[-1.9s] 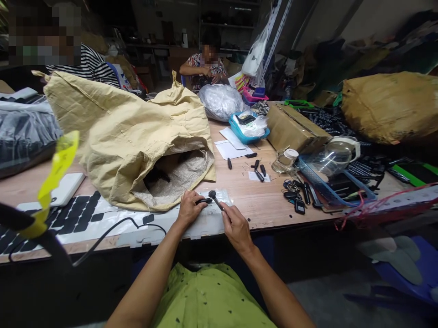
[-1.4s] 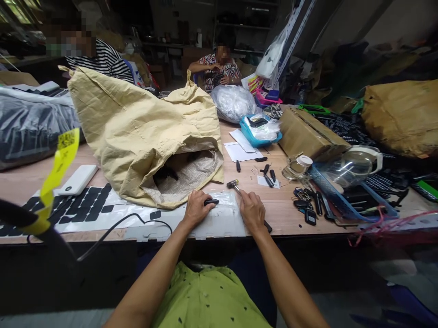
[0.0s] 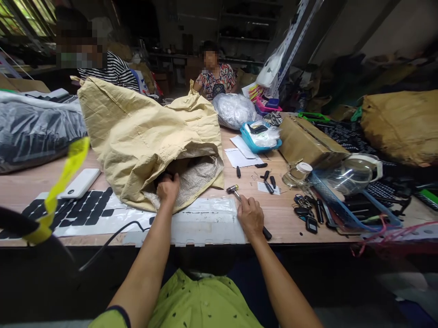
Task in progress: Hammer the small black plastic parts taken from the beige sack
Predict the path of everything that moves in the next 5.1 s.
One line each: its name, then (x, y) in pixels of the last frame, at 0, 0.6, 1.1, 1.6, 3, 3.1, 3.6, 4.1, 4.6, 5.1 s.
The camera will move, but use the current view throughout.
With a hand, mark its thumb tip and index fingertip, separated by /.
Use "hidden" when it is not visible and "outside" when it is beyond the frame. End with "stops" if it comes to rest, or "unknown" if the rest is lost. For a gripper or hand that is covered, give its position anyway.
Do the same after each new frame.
small hammer with black handle: (244, 205) (243, 205) (231, 210) (225, 216) (243, 204) stops
left hand: (178, 175)/(175, 179) (210, 207)/(210, 206) (211, 208)/(213, 206) (211, 208)/(214, 206) (209, 260)/(212, 253) (208, 263)/(211, 250) (233, 266)/(235, 262) (195, 162)/(191, 158) (190, 167)/(191, 166) (206, 199)/(209, 199)
right hand: (243, 204)/(239, 196) (242, 204)/(238, 196) (233, 212)/(227, 204) (228, 220)/(220, 211) (241, 203)/(239, 196) stops

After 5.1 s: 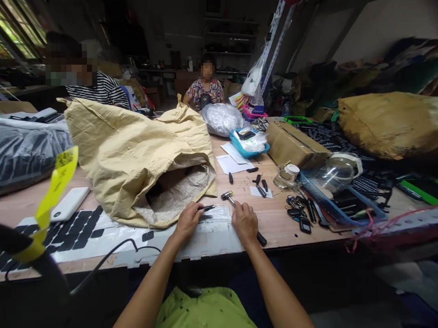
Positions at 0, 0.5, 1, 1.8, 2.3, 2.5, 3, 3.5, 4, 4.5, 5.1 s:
small hammer with black handle: (239, 212) (237, 210) (219, 222) (233, 212) (239, 208) stops
small black plastic part: (206, 209) (204, 213) (205, 213) (209, 214) (226, 272) (214, 273) hidden hidden hidden hidden hidden
left hand: (201, 208)/(205, 207) (202, 215)/(204, 211) (206, 215)/(206, 212) (206, 217)/(207, 214) (220, 271)/(224, 267) (214, 279)/(216, 274) (223, 224)/(223, 223) (192, 170)/(191, 170) (206, 217)/(206, 212) stops
right hand: (238, 209)/(234, 202) (236, 207)/(233, 201) (222, 225)/(213, 216) (235, 214)/(228, 206) (237, 205)/(234, 200) (237, 205)/(234, 199) (238, 207)/(234, 200) stops

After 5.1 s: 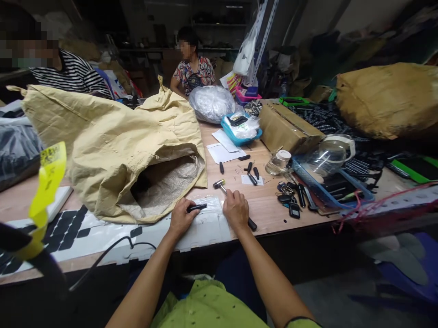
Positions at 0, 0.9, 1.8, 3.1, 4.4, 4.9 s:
small hammer with black handle: (231, 200) (233, 196) (217, 215) (233, 198) stops
small black plastic part: hidden hidden hidden hidden (176, 189) (193, 199)
left hand: (196, 209)/(196, 207) (201, 208)/(201, 205) (201, 207)/(202, 205) (213, 245)/(211, 244) (175, 196)/(177, 191) (190, 202)/(191, 190)
right hand: (228, 198)/(226, 191) (232, 199)/(227, 191) (220, 216)/(211, 208) (231, 196)/(229, 190) stops

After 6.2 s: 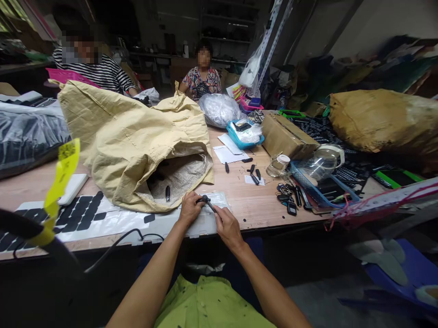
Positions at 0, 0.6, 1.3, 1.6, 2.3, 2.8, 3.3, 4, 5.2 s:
small hammer with black handle: (216, 212) (228, 198) (232, 200) (232, 199) (233, 200) (232, 201) (219, 209) (220, 207) (229, 197)
small black plastic part: (201, 200) (203, 201) (216, 261) hidden hidden hidden hidden hidden hidden
small black plastic part: (168, 193) (168, 193) (168, 193) (168, 193) (166, 189) (201, 201) (202, 201) (203, 201) hidden
left hand: (202, 201)/(205, 200) (201, 202)/(204, 200) (212, 261)/(216, 257) (199, 258)/(200, 255) (168, 190)/(162, 191) (200, 204)/(201, 200) (203, 203)/(204, 201) (203, 203)/(205, 201) (205, 257)/(206, 255)
right hand: (218, 214)/(210, 204) (230, 200)/(224, 193) (229, 197)/(227, 192) (229, 197)/(226, 192) (230, 198)/(228, 193) (229, 197)/(227, 192) (222, 210)/(214, 201) (223, 211)/(215, 202) (226, 194)/(224, 188)

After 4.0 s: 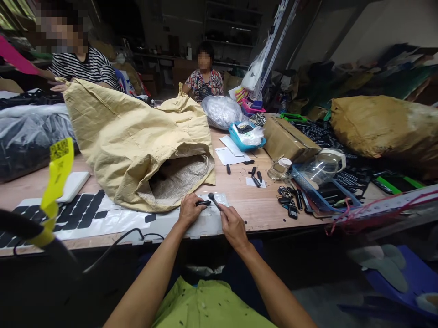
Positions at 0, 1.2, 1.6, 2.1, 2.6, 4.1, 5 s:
small hammer with black handle: (220, 209) (229, 198) (231, 198) (233, 200) (232, 200) (231, 198) (217, 214)
left hand: (203, 204)/(205, 202) (204, 259)/(205, 256) (210, 273)/(210, 267) (167, 169)/(163, 161) (165, 173)/(165, 167) (204, 206)/(205, 200) (204, 204)/(207, 202)
right hand: (223, 212)/(215, 203) (226, 195)/(224, 189) (228, 195)/(226, 190) (230, 197)/(228, 191) (230, 197)/(227, 191) (230, 195)/(227, 189) (219, 216)/(211, 207)

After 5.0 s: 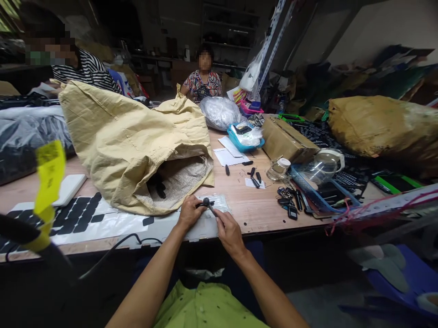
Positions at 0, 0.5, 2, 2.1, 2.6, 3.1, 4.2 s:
small hammer with black handle: (216, 215) (230, 199) (232, 199) (233, 198) (232, 198) (233, 199) (224, 207)
left hand: (203, 205)/(206, 203) (202, 206)/(204, 204) (165, 187)/(153, 186) (161, 191)/(154, 191) (200, 206)/(201, 195) (201, 205)/(201, 203) (201, 206)/(202, 203)
right hand: (218, 217)/(211, 209) (230, 201)/(225, 194) (230, 196)/(229, 191) (230, 196)/(229, 191) (229, 196)/(228, 191) (232, 196)/(227, 190) (225, 208)/(218, 199)

